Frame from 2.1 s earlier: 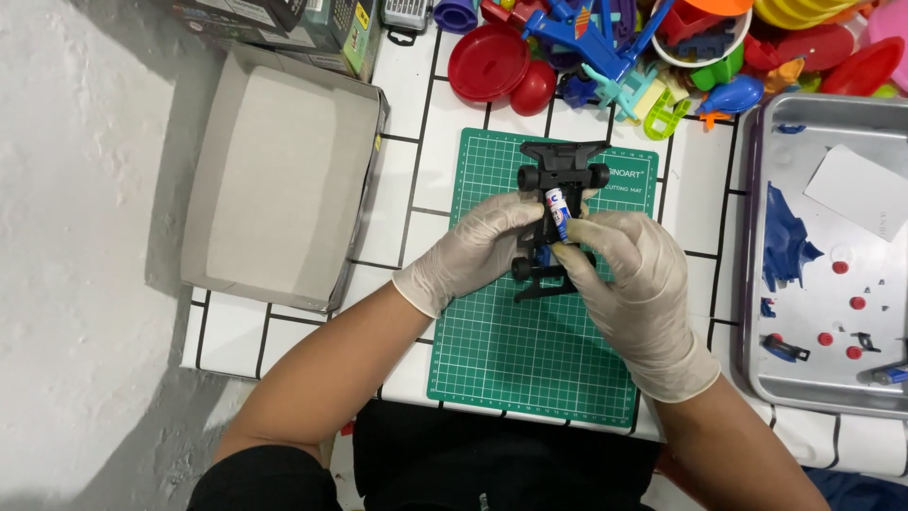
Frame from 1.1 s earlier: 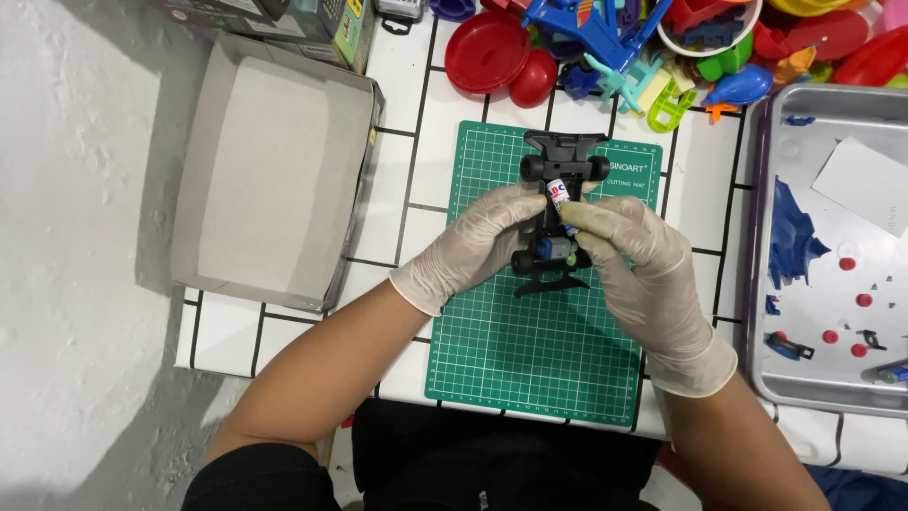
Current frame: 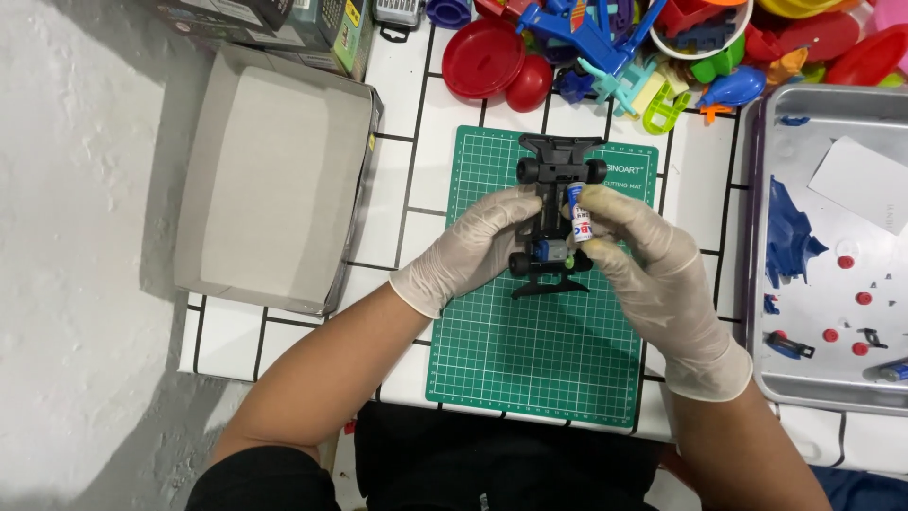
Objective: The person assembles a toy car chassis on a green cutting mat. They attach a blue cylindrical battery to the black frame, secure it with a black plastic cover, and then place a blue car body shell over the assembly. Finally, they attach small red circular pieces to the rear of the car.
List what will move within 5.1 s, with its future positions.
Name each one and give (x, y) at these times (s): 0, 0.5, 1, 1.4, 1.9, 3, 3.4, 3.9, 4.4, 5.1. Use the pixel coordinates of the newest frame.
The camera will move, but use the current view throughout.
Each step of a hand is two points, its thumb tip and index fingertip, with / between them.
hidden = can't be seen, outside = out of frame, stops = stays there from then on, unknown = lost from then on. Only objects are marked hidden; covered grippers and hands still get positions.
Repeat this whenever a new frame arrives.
blue and white AA battery: (579, 212) (556, 212) (557, 210) (554, 205) (552, 203) (551, 196) (551, 194) (550, 193) stops
left hand: (538, 201)/(570, 198) (543, 200)/(576, 188) (547, 200)/(568, 189) (543, 198)/(562, 185) (541, 196)/(560, 183) (537, 196)/(566, 190) (528, 217)/(548, 193) (531, 211)/(549, 190) (529, 208)/(547, 186) (551, 199)/(569, 179)
right hand: (587, 254)/(584, 198) (565, 237)/(562, 201) (558, 236)/(561, 219) (555, 228)/(580, 207) (552, 229)/(574, 214) (547, 220)/(570, 219) (544, 219)/(567, 220) (547, 217)/(564, 221) (550, 212)/(568, 224) (546, 208)/(563, 221)

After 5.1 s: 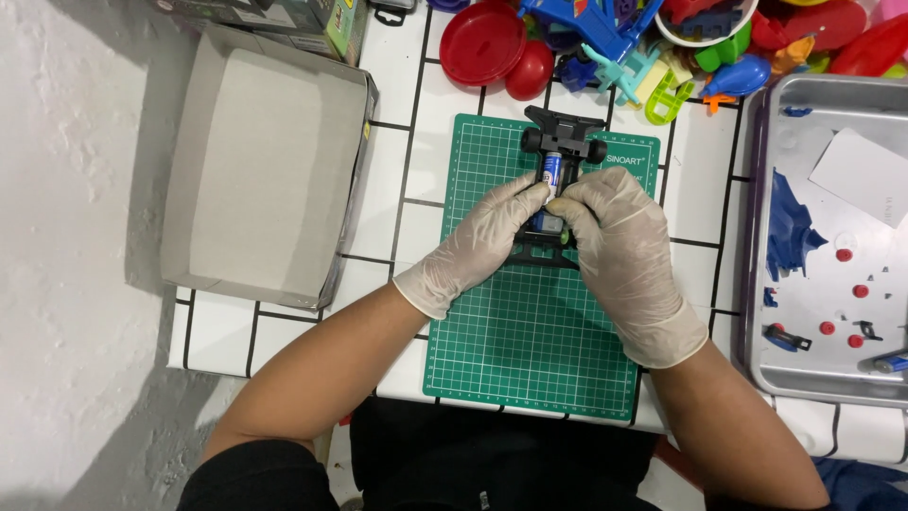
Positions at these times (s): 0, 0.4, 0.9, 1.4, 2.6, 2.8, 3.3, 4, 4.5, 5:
black toy car chassis: (556, 190) (556, 191) (550, 191) (556, 201) (588, 225) (582, 219) (579, 219) stops
blue and white AA battery: (549, 179) (549, 179) (540, 181) (548, 194) (579, 217) (573, 211) (569, 214) (567, 209) (565, 213) (566, 217)
blue and white AA battery: (892, 365) (892, 365) (892, 365) (892, 365) (905, 320) (906, 315) (614, 226) (593, 222) stops
left hand: (553, 191)/(572, 170) (537, 196)/(550, 171) (564, 189)/(574, 164) (577, 197)/(581, 170) (581, 224)/(605, 206) (575, 217)/(601, 199) (573, 220)/(602, 199) (579, 218)/(599, 194) (583, 215)/(601, 206) (582, 222)/(599, 212)
right hand: (549, 200)/(565, 213) (548, 202)/(563, 210) (599, 191)/(601, 189) (618, 259)/(624, 236) (888, 348)/outside (891, 299)/outside (607, 213)/(617, 195) (596, 208)/(601, 194) (589, 212)/(591, 189) (576, 216)/(605, 204)

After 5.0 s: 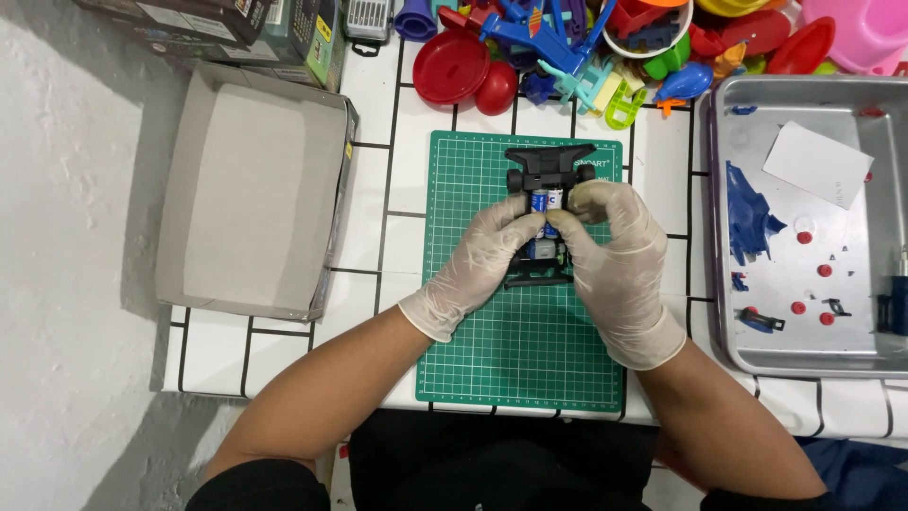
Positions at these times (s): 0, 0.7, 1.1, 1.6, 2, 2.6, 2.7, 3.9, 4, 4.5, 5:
black toy car chassis: (546, 214) (550, 231) (557, 240) stops
blue and white AA battery: (538, 213) (540, 227) (549, 236) stops
blue and white AA battery: (553, 213) (557, 228) (564, 237) stops
left hand: (553, 216)/(568, 206) (577, 239)/(577, 223) (576, 250)/(577, 238) (577, 242)/(579, 241) (580, 238)/(580, 243) (580, 237)/(579, 246) (581, 238)/(581, 246) stops
right hand: (548, 211)/(572, 198) (587, 195)/(589, 155) (573, 213)/(578, 186) (568, 209)/(574, 190) (568, 209)/(574, 189) (565, 209)/(573, 190) (564, 209)/(571, 191) (562, 210)/(570, 189) (561, 212)/(570, 187) (567, 216)/(572, 188) (575, 225)/(571, 180)

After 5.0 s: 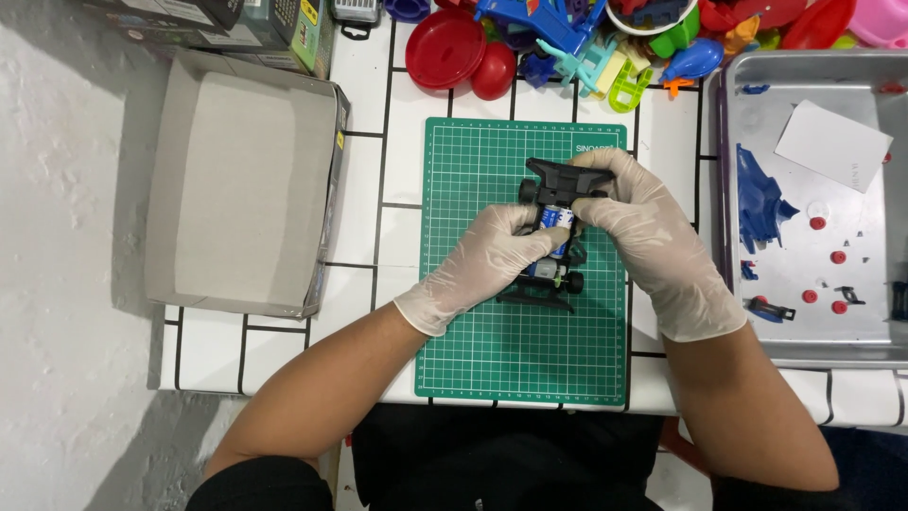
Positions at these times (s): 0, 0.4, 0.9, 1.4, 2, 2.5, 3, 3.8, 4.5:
black toy car chassis: (555, 234) (554, 236) (553, 235) (553, 236) (553, 237) (552, 234) (552, 233) (529, 199) (534, 201)
blue and white AA battery: (546, 229) (546, 228) (545, 230) (546, 230) (546, 231) (544, 229) (545, 226) (521, 194) (526, 200)
blue and white AA battery: (560, 231) (560, 231) (559, 233) (560, 233) (560, 234) (558, 233) (559, 230) (537, 192) (548, 196)
left hand: (575, 233)/(577, 238) (575, 234)/(576, 240) (576, 236)/(577, 241) (570, 236)/(577, 239) (573, 237)/(577, 242) (574, 236)/(577, 243) (574, 232)/(575, 234) (540, 184)/(562, 180) (537, 185)/(556, 203)
right hand: (575, 214)/(570, 167) (570, 213)/(565, 170) (568, 211)/(562, 172) (570, 214)/(561, 173) (574, 216)/(561, 174) (563, 212)/(554, 164) (564, 205)/(562, 160) (534, 217)/(546, 170) (536, 209)/(557, 188)

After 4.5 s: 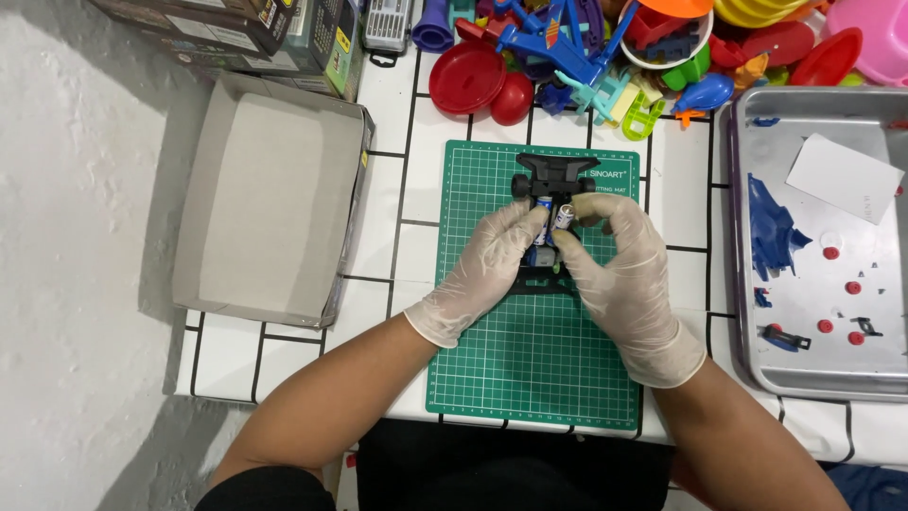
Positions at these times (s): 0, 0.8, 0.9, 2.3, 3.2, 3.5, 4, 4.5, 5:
blue and white AA battery: (542, 221) (548, 220) (549, 220) outside hidden hidden hidden hidden hidden
blue and white AA battery: (563, 219) (586, 235) (586, 236) hidden hidden hidden hidden hidden hidden
small black plastic cover clip: (789, 339) (789, 339) (789, 339) (789, 339) (789, 339) (792, 338) (787, 327) (590, 212) (563, 213)
left hand: (553, 208)/(572, 226) (534, 211)/(555, 212) (538, 209)/(559, 211) (534, 214)/(578, 217) (544, 218)/(582, 222) (543, 217)/(585, 225) (535, 208)/(580, 220) (525, 206)/(546, 204) (546, 204)/(544, 189)
right hand: (551, 231)/(572, 212) (535, 236)/(558, 221) (535, 236)/(558, 224) (906, 299)/(888, 283) (839, 338)/(854, 318) (799, 351)/(803, 334) (807, 318)/(826, 308) (586, 204)/(592, 192) (567, 221)/(577, 209)

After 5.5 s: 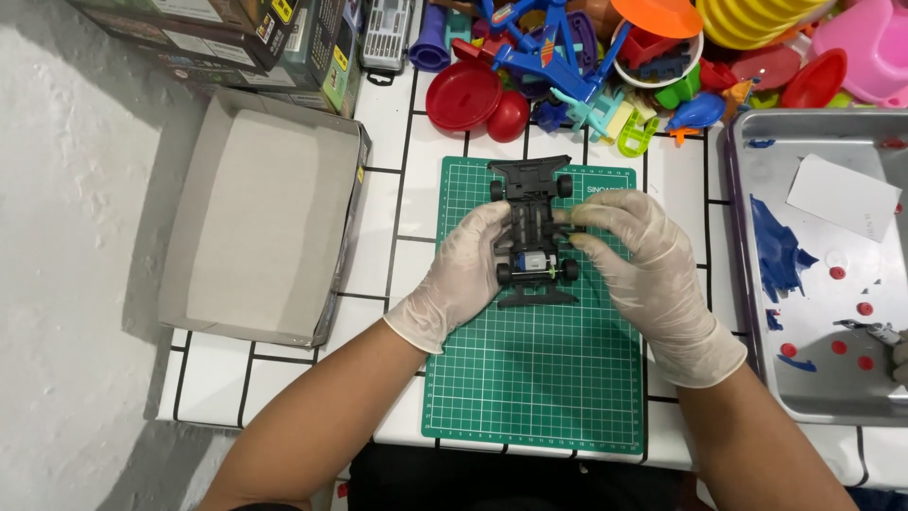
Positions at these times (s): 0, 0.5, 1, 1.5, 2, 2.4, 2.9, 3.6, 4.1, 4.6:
black toy car chassis: (533, 230) (540, 236) (544, 237) (545, 234) (547, 235) (545, 234) (546, 236) (542, 263) (543, 276) (546, 279)
small black plastic cover clip: (563, 229) (542, 238) (541, 234) (547, 237) (548, 238) (547, 233) (547, 233) (546, 257) (549, 267) (551, 269)
left hand: (505, 207)/(526, 206) (509, 209)/(546, 210) (528, 219)/(550, 212) (553, 218)/(551, 202) (559, 224)/(559, 204) (557, 230)/(559, 208) (556, 228)/(559, 208) (533, 247)/(542, 227) (547, 283)/(576, 247) (530, 280)/(555, 255)
right hand: (571, 235)/(573, 214) (547, 246)/(550, 220) (558, 236)/(557, 215) (562, 234)/(570, 209) (539, 247)/(551, 218) (541, 237)/(543, 212) (542, 230)/(544, 222) (575, 236)/(559, 212) (553, 253)/(558, 227) (561, 260)/(562, 234)

